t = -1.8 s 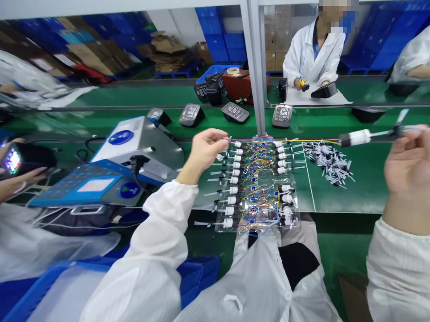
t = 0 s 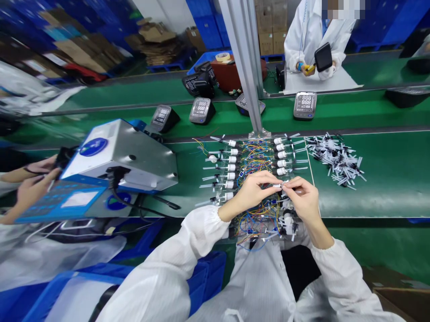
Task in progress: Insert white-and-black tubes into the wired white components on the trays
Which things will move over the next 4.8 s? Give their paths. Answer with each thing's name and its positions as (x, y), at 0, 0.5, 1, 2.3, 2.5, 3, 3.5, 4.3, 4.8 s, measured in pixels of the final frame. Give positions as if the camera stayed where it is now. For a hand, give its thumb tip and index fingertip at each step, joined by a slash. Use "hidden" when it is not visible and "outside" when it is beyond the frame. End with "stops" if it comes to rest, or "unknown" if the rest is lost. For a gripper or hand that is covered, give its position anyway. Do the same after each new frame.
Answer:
white pump with wires and tube: (281, 171) (281, 171) (281, 171) (281, 171) (281, 171) (281, 171) (281, 171) (303, 160) (379, 140)
left hand: (280, 189)/(283, 184) (279, 191)/(284, 187) (278, 191)/(283, 187) (278, 192)/(283, 189) (278, 190)/(282, 185) (276, 192)/(280, 188) (277, 186)/(280, 181) (283, 174)/(286, 150) (216, 149)/(220, 148)
right hand: (284, 188)/(286, 189) (282, 188)/(285, 191) (286, 188)/(291, 190) (281, 188)/(288, 194) (281, 187)/(285, 185) (281, 189)/(287, 192) (290, 182)/(294, 180) (343, 130)/(352, 134) unknown

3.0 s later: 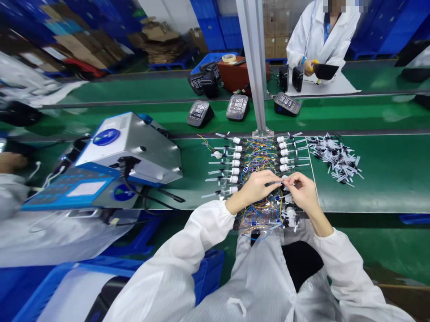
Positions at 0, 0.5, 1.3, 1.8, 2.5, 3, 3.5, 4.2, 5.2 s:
white pump with wires and tube: (284, 167) (284, 167) (311, 149) (377, 136) (285, 167) stops
left hand: (280, 185)/(284, 181) (281, 180)/(284, 176) (289, 167)/(292, 145) (229, 140)/(231, 140) (232, 146)/(236, 138) (284, 165)/(285, 159) stops
right hand: (285, 182)/(290, 185) (294, 176)/(297, 174) (347, 123)/(355, 127) unknown

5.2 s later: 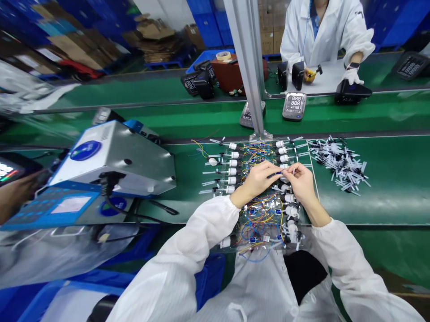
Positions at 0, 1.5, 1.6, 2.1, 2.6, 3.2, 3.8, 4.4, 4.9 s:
white pump with wires and tube: (284, 158) (334, 142) (345, 139) (429, 138) outside (406, 153) (386, 157) (283, 168) (286, 165)
left hand: (281, 176)/(283, 172) (279, 170)/(282, 163) (278, 165)/(278, 166) (274, 150)/(273, 151) (269, 160)/(270, 153) (268, 167)/(266, 161) (243, 138)/(238, 135) (181, 125)/(179, 128) (282, 152)/(281, 146)
right hand: (283, 171)/(288, 172) (399, 133)/(399, 139) outside outside outside outside outside (301, 163)/(306, 163) (299, 154)/(303, 152)

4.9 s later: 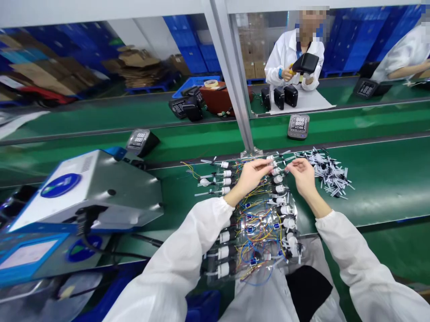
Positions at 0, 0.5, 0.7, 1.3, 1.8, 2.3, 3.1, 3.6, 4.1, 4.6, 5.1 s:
white pump with wires and tube: (275, 170) (275, 170) (275, 170) (275, 170) (275, 170) (275, 170) (280, 159) (358, 107) (284, 161) (274, 171) (275, 173)
left hand: (272, 167)/(271, 161) (273, 174)/(273, 169) (274, 174)/(273, 170) (274, 176)/(276, 173) (273, 176)/(275, 173) (274, 178)/(277, 175) (267, 169)/(267, 156) (258, 159)/(257, 162) (178, 149)/(175, 142) (263, 160)/(263, 156) (272, 168)/(273, 162)
right hand: (287, 167)/(291, 164) (276, 172)/(278, 167) (275, 172)/(278, 168) (276, 173)/(281, 174) (276, 174)/(280, 174) (276, 175)/(280, 177) (284, 149)/(290, 149) outside (303, 154)/(309, 155) (281, 163)/(282, 158) (273, 166)/(275, 159)

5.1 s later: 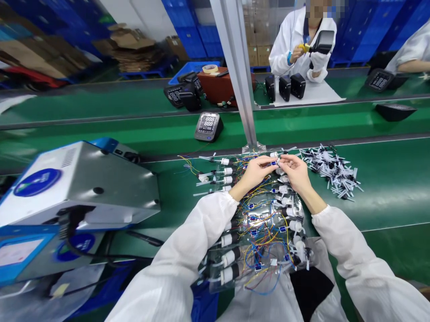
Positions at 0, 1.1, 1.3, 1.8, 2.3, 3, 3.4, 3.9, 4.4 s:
white pump with wires and tube: (276, 160) (276, 160) (276, 160) (276, 160) (280, 161) (311, 116) (312, 120) (310, 125) (308, 119)
left hand: (278, 166)/(279, 160) (276, 171)/(279, 166) (276, 171)/(279, 168) (274, 176)/(275, 171) (259, 156)/(263, 157) (274, 161)/(275, 153) (266, 157)/(265, 156) (264, 162)/(265, 161) (275, 164)/(271, 144)
right hand: (279, 164)/(281, 157) (279, 166)/(285, 167) (277, 167)/(284, 168) (295, 158)/(300, 156) (290, 149)/(294, 150) (349, 87)/(364, 82) (352, 94)/(358, 96) (343, 101)/(349, 102) (357, 72)/(365, 75)

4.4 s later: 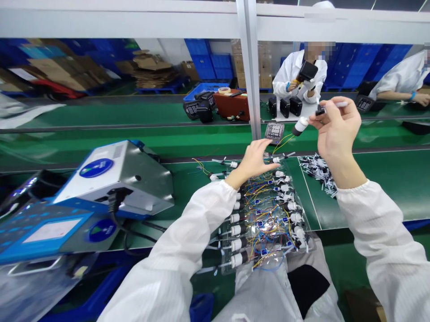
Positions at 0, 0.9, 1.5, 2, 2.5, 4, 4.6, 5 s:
white pump with wires and tube: (301, 125) (284, 161) (278, 165) stops
left hand: (278, 164)/(275, 149) (195, 125)/(201, 131) (279, 163)/(279, 161) (272, 168)/(273, 165) (270, 166)/(272, 163) (277, 165)/(277, 164) (277, 165)/(278, 164) (275, 176)/(277, 176)
right hand: (329, 101)/(334, 103) (301, 155)/(304, 156) (288, 157)/(293, 155) (283, 160)/(286, 158) (279, 162)/(280, 159) (277, 165)/(281, 165) (277, 165)/(281, 167) (288, 153)/(292, 154)

